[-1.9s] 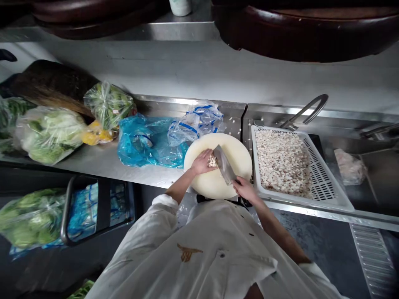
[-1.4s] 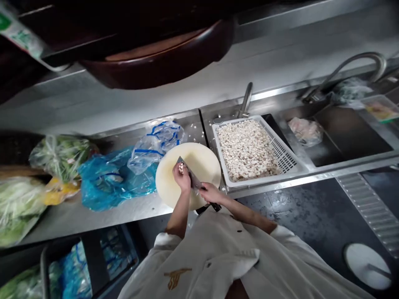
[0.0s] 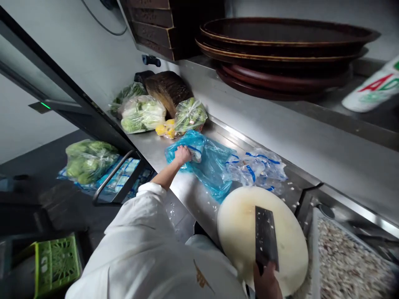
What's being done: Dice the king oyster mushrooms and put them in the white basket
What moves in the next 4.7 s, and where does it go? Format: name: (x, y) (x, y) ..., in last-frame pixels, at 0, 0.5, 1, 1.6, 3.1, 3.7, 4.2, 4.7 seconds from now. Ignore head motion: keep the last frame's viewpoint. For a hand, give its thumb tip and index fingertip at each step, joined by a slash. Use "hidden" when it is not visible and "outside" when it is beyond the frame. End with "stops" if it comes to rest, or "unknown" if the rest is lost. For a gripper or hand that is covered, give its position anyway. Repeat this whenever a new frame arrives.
steel cleaver: (266, 241) (260, 228) (253, 218) (253, 218) (253, 218) (265, 236) (273, 247) (230, 211)
blue plastic bag: (204, 162) (203, 162) (201, 168) (204, 167) (225, 141) stops
blue-striped pack of mushrooms: (193, 154) (196, 152) (201, 176) (203, 174) (219, 164) (219, 167) (219, 189) (214, 192)
left hand: (192, 152)/(187, 149) (197, 156)/(189, 144) (192, 189)/(192, 179) (184, 171)/(191, 177) (209, 156)/(210, 154) (224, 183)/(228, 177) (215, 202)/(217, 198) (212, 189)/(212, 178)
right hand: (255, 261)/(256, 260) (250, 239)/(249, 234) (198, 181)/(200, 177) (201, 175)/(203, 171) (207, 195)/(205, 187) (258, 274)/(262, 256) (259, 263)/(255, 260) (221, 218)/(219, 215)

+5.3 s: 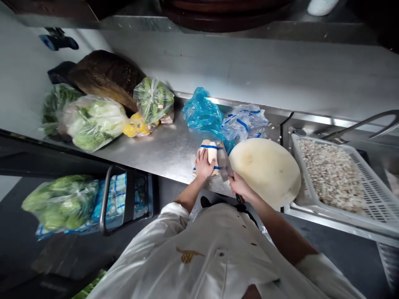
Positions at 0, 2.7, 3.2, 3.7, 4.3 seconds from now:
steel cleaver: (226, 165) (284, 173) (303, 174) (300, 173) hidden
king oyster mushroom: hidden hidden (261, 159) (266, 171) (267, 170)
left hand: (214, 159)/(207, 149) (223, 146)/(214, 139) (267, 172)/(275, 166) (266, 179)/(266, 169) (267, 179)/(267, 168)
right hand: (228, 177)/(228, 178) (274, 187)/(270, 188) (290, 190)/(289, 194) (288, 193)/(286, 197) unknown

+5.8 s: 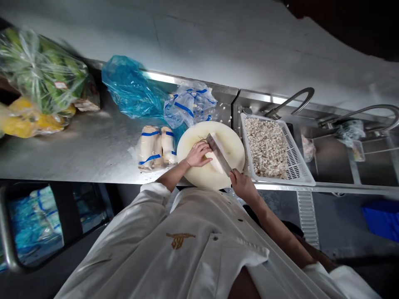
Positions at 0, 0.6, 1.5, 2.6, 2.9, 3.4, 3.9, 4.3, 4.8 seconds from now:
steel cleaver: (220, 156) (218, 155) (217, 158) (215, 159) (212, 154) (229, 149) (236, 158) (228, 161) (210, 161)
king oyster mushroom: (213, 156) (213, 155) (213, 157) (214, 153) (213, 151) (215, 153) (216, 155) (207, 163) (208, 159)
left hand: (212, 160)/(212, 152) (211, 161)/(211, 152) (210, 159)/(210, 151) (207, 157)/(209, 151) (206, 157)/(207, 152) (204, 156)/(209, 146) (205, 155)/(215, 151) (195, 159)/(209, 148) (201, 150)/(190, 142)
right hand: (231, 174)/(231, 176) (223, 172)/(224, 172) (225, 174)/(226, 176) (222, 172)/(222, 173) (218, 169)/(217, 170) (235, 171)/(234, 168) (239, 175)/(238, 176) (235, 176)/(232, 179) (218, 174)/(215, 170)

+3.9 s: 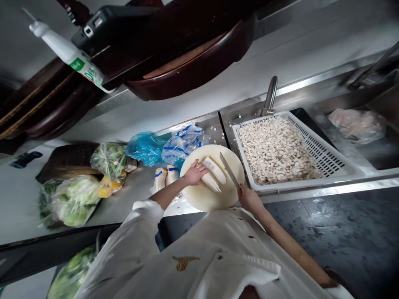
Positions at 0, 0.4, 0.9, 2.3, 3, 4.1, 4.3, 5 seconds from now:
steel cleaver: (230, 172) (219, 178) (205, 183) (214, 167) (210, 164) (213, 164) (210, 177) (199, 174)
king oyster mushroom: (211, 175) (203, 185) (205, 181) (212, 179) (210, 182) (207, 181) (205, 180) (204, 180)
left hand: (199, 178)/(209, 172) (191, 185)/(200, 171) (197, 175)/(185, 171) (212, 174)/(214, 170) (210, 174)/(212, 173) (203, 178)/(206, 172) (197, 187)/(198, 179) (197, 187)/(198, 178)
right hand: (238, 189)/(239, 190) (230, 192)/(231, 195) (213, 194)/(214, 190) (223, 179)/(227, 181) (218, 174)/(222, 177) (221, 178)/(224, 180) (221, 191)/(225, 194) (208, 187)/(213, 189)

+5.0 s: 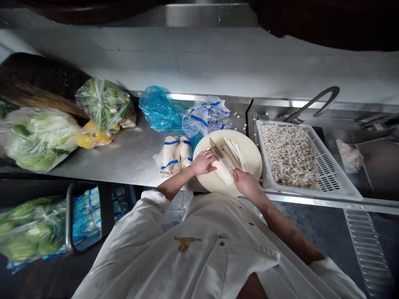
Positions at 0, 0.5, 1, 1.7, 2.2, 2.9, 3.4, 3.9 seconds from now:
steel cleaver: (223, 157) (223, 160) (223, 162) (223, 161) (222, 163) (220, 161) (220, 161) (220, 167)
right hand: (232, 172)/(233, 176) (231, 175)/(233, 178) (232, 177)/(234, 180) (233, 175)/(236, 179) (229, 177)/(232, 180) (229, 177)/(231, 180) (232, 176)/(234, 180) (227, 179)/(230, 183)

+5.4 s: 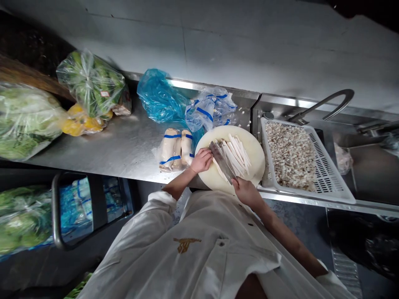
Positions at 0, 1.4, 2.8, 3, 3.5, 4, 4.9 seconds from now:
steel cleaver: (223, 163) hidden (246, 151) (241, 148) (242, 151) (243, 151) (235, 149)
king oyster mushroom: (231, 159) (232, 159) (229, 152) (228, 150) (228, 153) stops
left hand: (212, 159)/(214, 157) (216, 155)/(205, 153) (232, 163)/(226, 141) (232, 164)/(227, 140) (233, 163)/(226, 141) (231, 166)/(224, 143) (228, 166)/(224, 145)
right hand: (234, 181)/(234, 184) (258, 175)/(254, 174) (256, 168)/(255, 172) (251, 165)/(250, 167) (251, 166)/(250, 169) (253, 167)/(252, 171) (243, 166)/(243, 168)

